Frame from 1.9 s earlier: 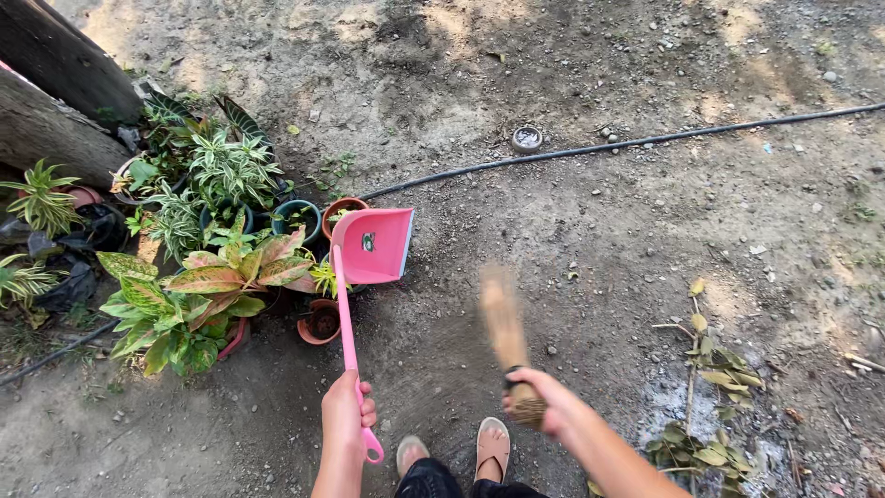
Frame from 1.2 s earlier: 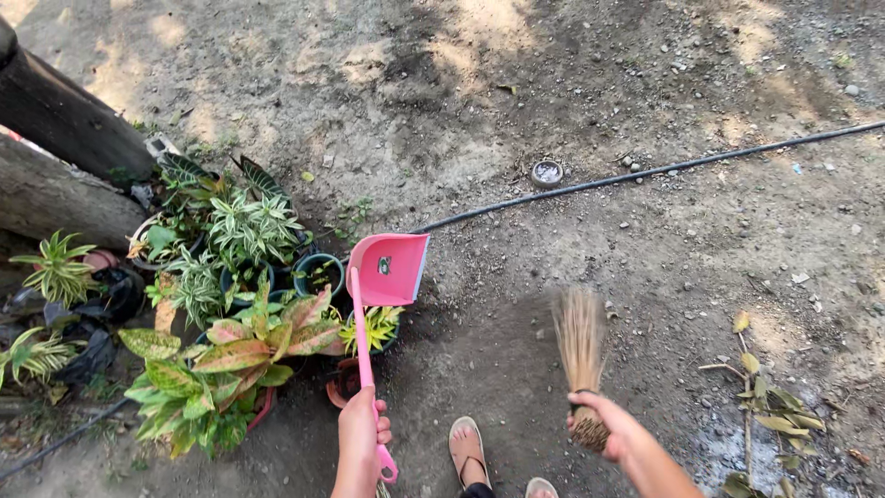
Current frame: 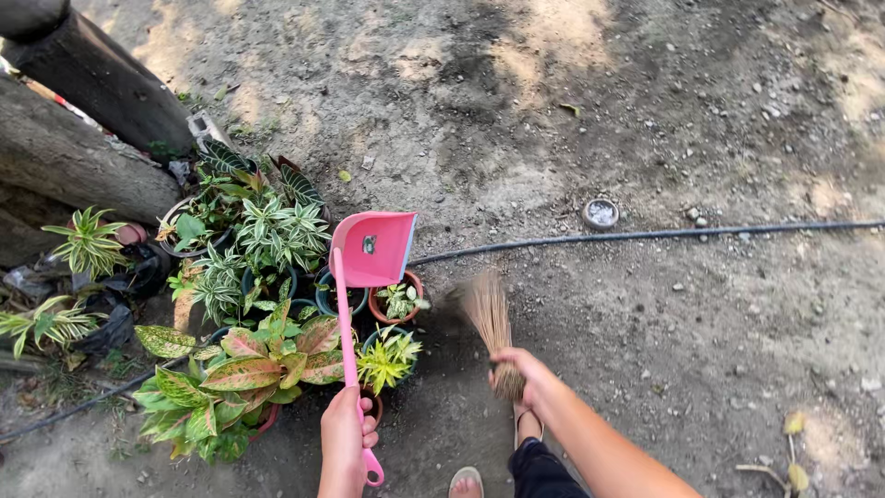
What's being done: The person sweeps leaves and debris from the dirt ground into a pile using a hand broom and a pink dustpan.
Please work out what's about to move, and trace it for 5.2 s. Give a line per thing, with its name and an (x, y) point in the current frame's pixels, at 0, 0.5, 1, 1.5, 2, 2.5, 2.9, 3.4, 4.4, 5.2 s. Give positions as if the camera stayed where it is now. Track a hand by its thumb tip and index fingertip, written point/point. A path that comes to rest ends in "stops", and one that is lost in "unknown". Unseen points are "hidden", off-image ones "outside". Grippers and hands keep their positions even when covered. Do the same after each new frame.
pink long-handled dustpan: (366, 270) (371, 234) (382, 221) (409, 204) (450, 206) (446, 181) (429, 175) (391, 164) (337, 135) (311, 113)
brown stick hand broom: (495, 332) (496, 299) (489, 286) (508, 281) (628, 279) (534, 229) (507, 240) (498, 239) (447, 200) (411, 190)
left hand: (354, 388)/(362, 394) (375, 347)/(384, 356) (395, 332)/(403, 335) (417, 314)/(423, 318) (451, 307)/(455, 310) (429, 273)/(433, 275) (415, 251)/(420, 255) (384, 236)/(391, 241) (358, 215)/(362, 216) (359, 194)/(362, 191)
right hand: (492, 358)/(494, 361) (505, 311)/(504, 316) (505, 301)/(502, 310) (532, 282)/(534, 289) (618, 304)/(618, 316) (553, 270)/(549, 281) (503, 248)/(504, 260) (493, 233)/(493, 245) (472, 220)/(476, 230) (421, 191)/(427, 196)

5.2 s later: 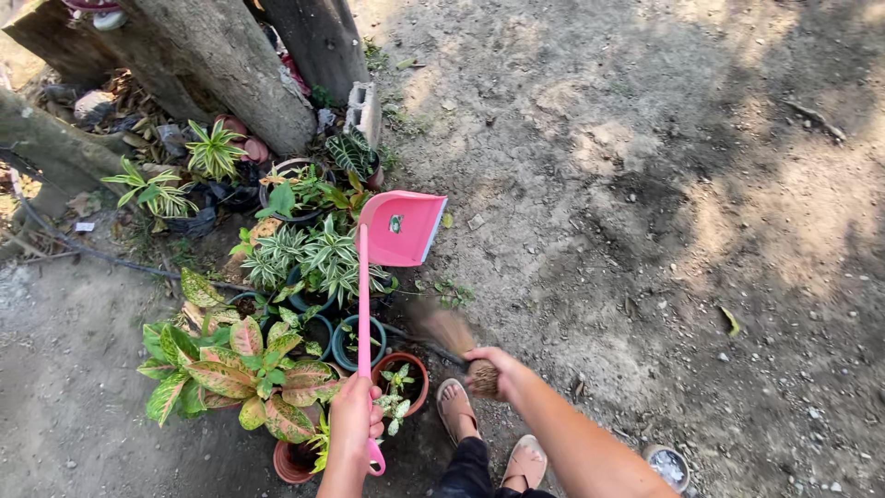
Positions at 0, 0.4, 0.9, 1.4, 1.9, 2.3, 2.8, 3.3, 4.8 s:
pink long-handled dustpan: (390, 250) (370, 215) (390, 181) (404, 156) (405, 115) (417, 102) (452, 80) (450, 60) (532, 42)
brown stick hand broom: (459, 344) (491, 314) (519, 276) (471, 260) (448, 235) (523, 194) (550, 192) (484, 188) (598, 159)
left hand: (367, 379)/(375, 374) (350, 334)/(357, 336) (354, 291)/(359, 295) (369, 255)/(372, 257) (384, 223)/(386, 223) (407, 204)/(409, 204) (428, 182)/(431, 184) (416, 148)/(417, 152) (466, 97)/(466, 102)
right hand: (467, 355)/(470, 361) (490, 347)/(491, 354) (520, 288)/(523, 301) (492, 268)/(494, 280) (468, 247)/(468, 257) (507, 226)/(506, 237) (531, 220)/(543, 217) (495, 201)/(496, 214) (566, 186)/(583, 187)

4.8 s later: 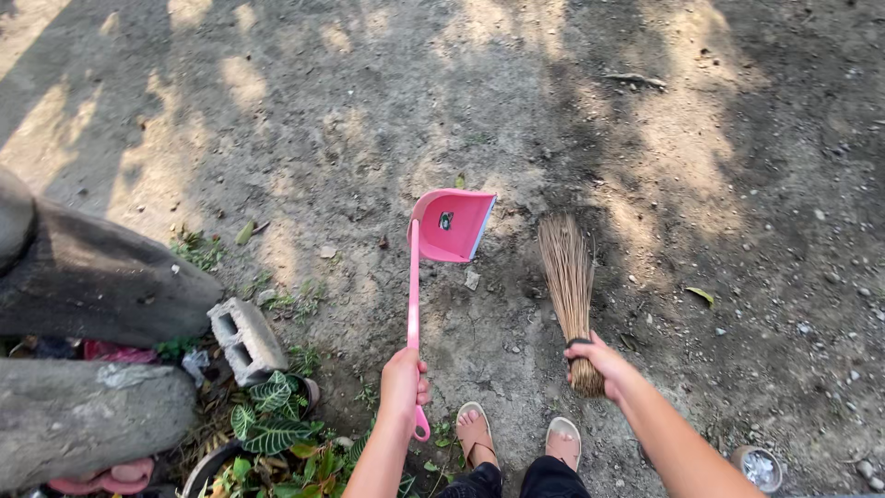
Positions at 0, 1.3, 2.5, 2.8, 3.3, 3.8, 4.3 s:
pink long-handled dustpan: (440, 243) (615, 321) (621, 228) (616, 191) (648, 192) (687, 195) (775, 238)
brown stick hand broom: (573, 300) (641, 435) (659, 431) (561, 308) (683, 416) (670, 352) (734, 387)
left hand: (414, 354)/(419, 360) (541, 398)/(541, 406) (528, 276)/(527, 284) (519, 244)/(520, 251) (545, 241)/(545, 246) (591, 245)/(589, 252) (671, 276)/(666, 282)
right hand: (569, 355)/(578, 337) (630, 459)/(624, 464) (608, 427)/(587, 436) (533, 333)/(524, 339) (638, 399)/(633, 404) (655, 419)/(670, 410) (717, 421)/(718, 425)

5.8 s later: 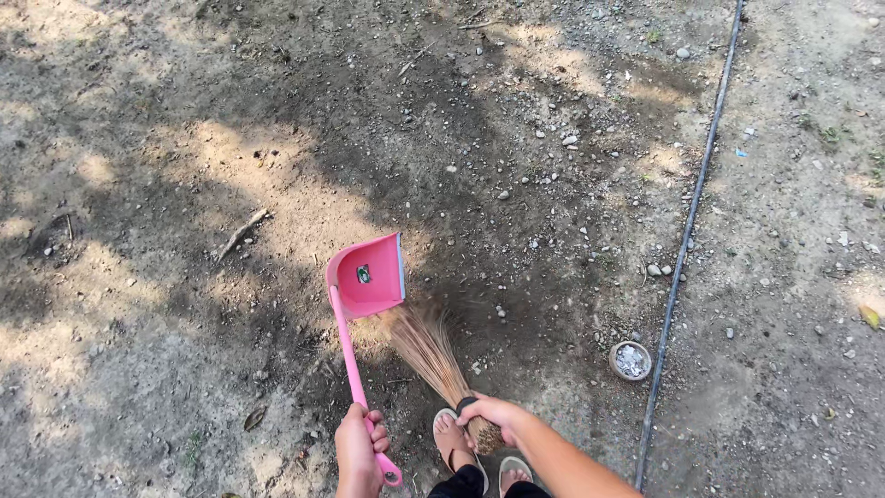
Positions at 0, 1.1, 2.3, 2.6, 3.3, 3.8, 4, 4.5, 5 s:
pink long-handled dustpan: (361, 299) (403, 239) (536, 178) (540, 167) (452, 170) (415, 139) (418, 123) (444, 108) (449, 93)
brown stick hand broom: (441, 371) (576, 279) (691, 272) (715, 256) (647, 186) (487, 213) (538, 188) (566, 153) (645, 115)
left hand: (364, 405)/(368, 411) (403, 332)/(406, 338) (526, 253)/(528, 259) (529, 246)/(532, 252) (466, 245)/(470, 250) (426, 220)/(429, 225) (428, 200)/(431, 205) (451, 182)/(454, 187) (470, 162)/(473, 166)
right hand: (464, 420)/(463, 394) (616, 325)/(607, 309) (749, 314)/(730, 305) (703, 282)/(705, 281) (669, 214)/(665, 218) (513, 236)/(507, 234) (585, 209)/(576, 209) (555, 175)/(555, 181) (662, 133)/(661, 140)

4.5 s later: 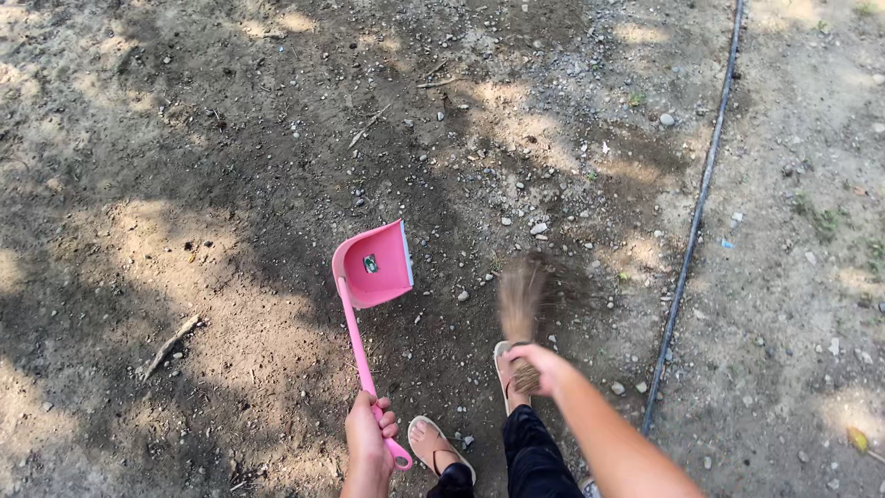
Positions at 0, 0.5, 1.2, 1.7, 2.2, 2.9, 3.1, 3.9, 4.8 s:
pink long-handled dustpan: (368, 286) (373, 268) (379, 254) (387, 245) (372, 219) (319, 171) (330, 157) (382, 93) (374, 62)
brown stick hand broom: (520, 321) (613, 280) (529, 280) (537, 237) (579, 204) (447, 201) (535, 157) (527, 123) (557, 77)
left hand: (372, 394)/(377, 399) (396, 366)/(401, 370) (415, 354)/(421, 357) (425, 345)/(430, 349) (408, 311)/(413, 315) (346, 249)/(354, 254) (352, 238)/(358, 242) (400, 168)/(404, 172) (406, 131)/(410, 134)
right hand: (506, 354)/(507, 355) (632, 315)/(632, 309) (601, 308)/(590, 290) (531, 272)/(533, 271) (604, 235)/(603, 228) (500, 200)/(504, 227) (564, 176)/(563, 201) (562, 138)/(567, 154) (581, 88)/(584, 110)

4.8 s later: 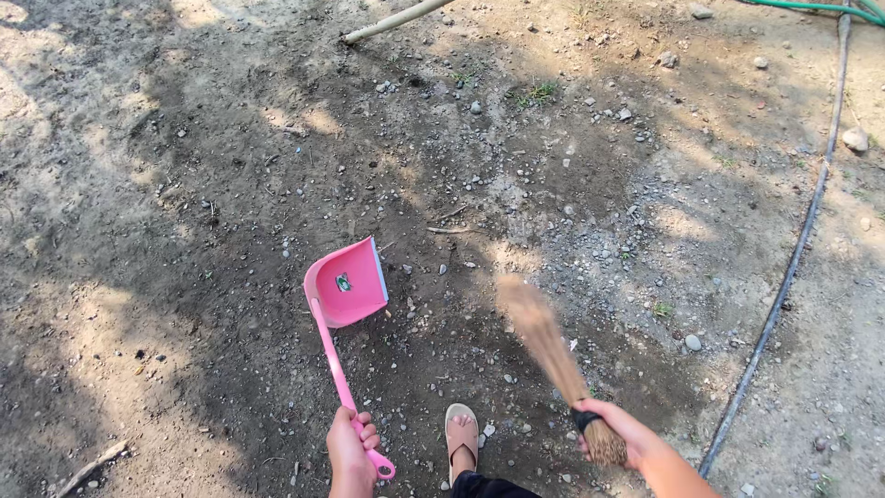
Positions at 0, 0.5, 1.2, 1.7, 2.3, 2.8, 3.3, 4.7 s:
pink long-handled dustpan: (342, 304) (356, 290) (258, 327) (228, 305) (203, 297) (222, 274) (279, 221) (281, 180)
brown stick hand broom: (556, 364) (545, 346) (391, 354) (433, 301) (461, 253) (366, 276) (489, 203) (494, 131)
left hand: (352, 411)/(356, 416) (365, 389)/(368, 393) (281, 419)/(288, 426) (252, 399)/(261, 404) (233, 388)/(240, 392) (251, 362)/(257, 365) (310, 308)/(313, 311) (311, 258)/(316, 261)
right hand: (578, 402)/(578, 420) (588, 373)/(578, 395) (415, 383)/(424, 399) (420, 326)/(420, 347) (454, 277)/(461, 287) (415, 293)/(426, 305) (471, 214)/(470, 226) (523, 155)/(530, 166)

